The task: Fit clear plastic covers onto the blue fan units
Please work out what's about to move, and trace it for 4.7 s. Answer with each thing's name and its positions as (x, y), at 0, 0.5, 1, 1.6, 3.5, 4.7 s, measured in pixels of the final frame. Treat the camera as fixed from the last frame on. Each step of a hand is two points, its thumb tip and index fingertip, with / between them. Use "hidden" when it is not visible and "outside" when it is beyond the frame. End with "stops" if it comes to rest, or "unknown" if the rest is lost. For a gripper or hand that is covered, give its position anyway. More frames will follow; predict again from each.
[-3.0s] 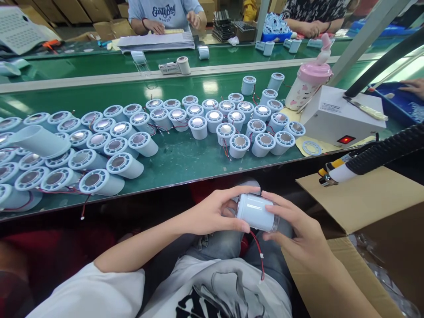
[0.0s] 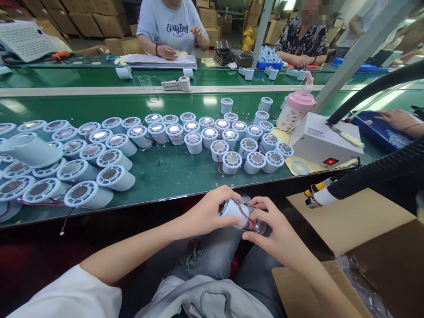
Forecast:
blue cylindrical fan unit: (236, 213) (242, 223) (243, 226) (245, 233) hidden hidden
clear plastic cover: (254, 219) (247, 224) (249, 228) (250, 234) hidden hidden
blue cylindrical fan unit: (116, 178) (116, 178) (116, 178) (116, 178) (183, 205) (229, 229)
clear plastic cover: hidden hidden hidden hidden (239, 246) (234, 231)
left hand: (246, 225)/(245, 206) (243, 246)/(254, 210) (241, 254)/(252, 204) (238, 263)/(255, 211) (173, 204)/(177, 199) (227, 249)/(237, 212)
right hand: (247, 231)/(252, 232) (264, 210)/(264, 224) (253, 247)/(254, 220) (260, 242)/(257, 221) (238, 254)/(231, 230) (241, 250)/(237, 228)

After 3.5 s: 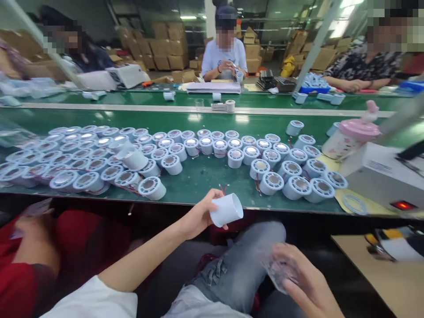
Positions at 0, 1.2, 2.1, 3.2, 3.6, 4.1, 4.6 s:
blue cylindrical fan unit: (227, 209) (270, 247) (275, 260) (357, 256) (343, 237) (343, 248) (334, 311)
clear plastic cover: (280, 269) (275, 251) (279, 263) (351, 262) (337, 242) (338, 253) (329, 315)
left hand: (223, 206)/(223, 203) (271, 266)/(279, 230) (267, 293)/(289, 241) (374, 270)/(380, 251) (366, 247)/(369, 231) (348, 271)/(364, 240) outside/(378, 310)
right hand: (279, 278)/(270, 249) (283, 273)/(280, 248) (294, 271)/(288, 248) (388, 268)/(354, 258) (368, 245)/(340, 238) (382, 262)/(350, 254) outside/(363, 311)

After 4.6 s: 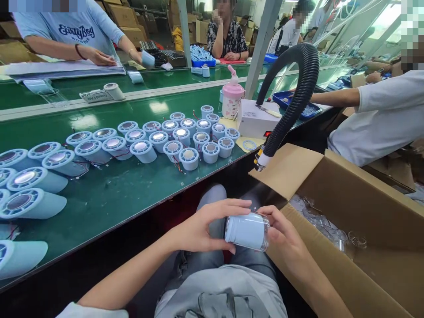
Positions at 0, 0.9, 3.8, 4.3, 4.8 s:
blue cylindrical fan unit: (246, 231) (259, 219) (187, 107) stops
clear plastic cover: (251, 232) (260, 220) (188, 109) stops
blue cylindrical fan unit: (20, 258) (20, 258) (177, 223) (219, 214) (229, 213)
clear plastic cover: hidden hidden (229, 223) (239, 208) (233, 212)
left hand: (236, 257)/(252, 214) (268, 234)/(266, 192) (167, 209)/(183, 213) (230, 220)/(226, 207) (234, 231)/(233, 198)
right hand: (266, 225)/(255, 218) (277, 226)/(268, 198) (234, 234)/(219, 218) (237, 219)/(238, 219) (242, 200)/(246, 212)

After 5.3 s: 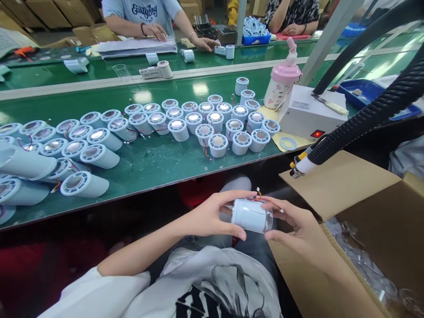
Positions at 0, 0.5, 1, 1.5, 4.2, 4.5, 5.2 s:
blue cylindrical fan unit: (250, 215) (253, 218) (253, 218) (255, 218) (212, 91) stops
clear plastic cover: (255, 216) (258, 219) (259, 220) (260, 220) (235, 86) stops
blue cylindrical fan unit: (85, 184) (85, 184) (85, 184) (85, 184) (121, 196) (201, 201) (226, 224)
left hand: (249, 243)/(257, 195) (248, 249)/(261, 198) (246, 247)/(263, 198) (249, 246)/(265, 200) (110, 183)/(120, 186) (199, 175)/(210, 195) (242, 218)/(247, 221)
right hand: (264, 233)/(262, 200) (270, 223)/(264, 206) (271, 203)/(259, 208) (266, 199)/(253, 223) unknown

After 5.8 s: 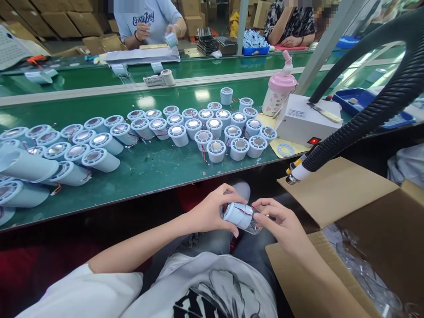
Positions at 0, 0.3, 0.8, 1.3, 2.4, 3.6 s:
blue cylindrical fan unit: (238, 215) (245, 210) (246, 216) (280, 192) (271, 223) (268, 226)
clear plastic cover: (248, 219) (249, 212) (251, 218) (283, 197) (276, 225) (273, 229)
left hand: (243, 239)/(248, 206) (246, 230)/(251, 198) (245, 237)/(252, 199) (284, 196)/(284, 181) (258, 249)/(282, 207) (259, 251)/(281, 212)
right hand: (254, 214)/(257, 227) (261, 222)/(259, 216) (262, 235)/(257, 216) (280, 208)/(288, 197) (280, 242)/(282, 216) (282, 210)/(268, 232)

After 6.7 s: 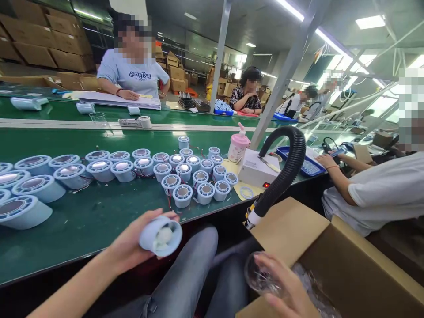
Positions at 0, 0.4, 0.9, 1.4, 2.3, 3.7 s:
blue cylindrical fan unit: (161, 236) (204, 284) (219, 284) (223, 285) (224, 294) (252, 239)
clear plastic cover: (263, 275) (232, 269) (228, 288) (228, 287) (229, 295) (256, 244)
left hand: (168, 213)/(174, 220) (219, 277)/(221, 277) outside/(232, 266) outside/(231, 258) outside/(233, 264) (251, 252)/(257, 226)
right hand: (269, 293)/(258, 262) (230, 287)/(224, 280) (238, 269)/(244, 294) (235, 316)/(233, 282) (239, 290)/(236, 276) (261, 234)/(248, 246)

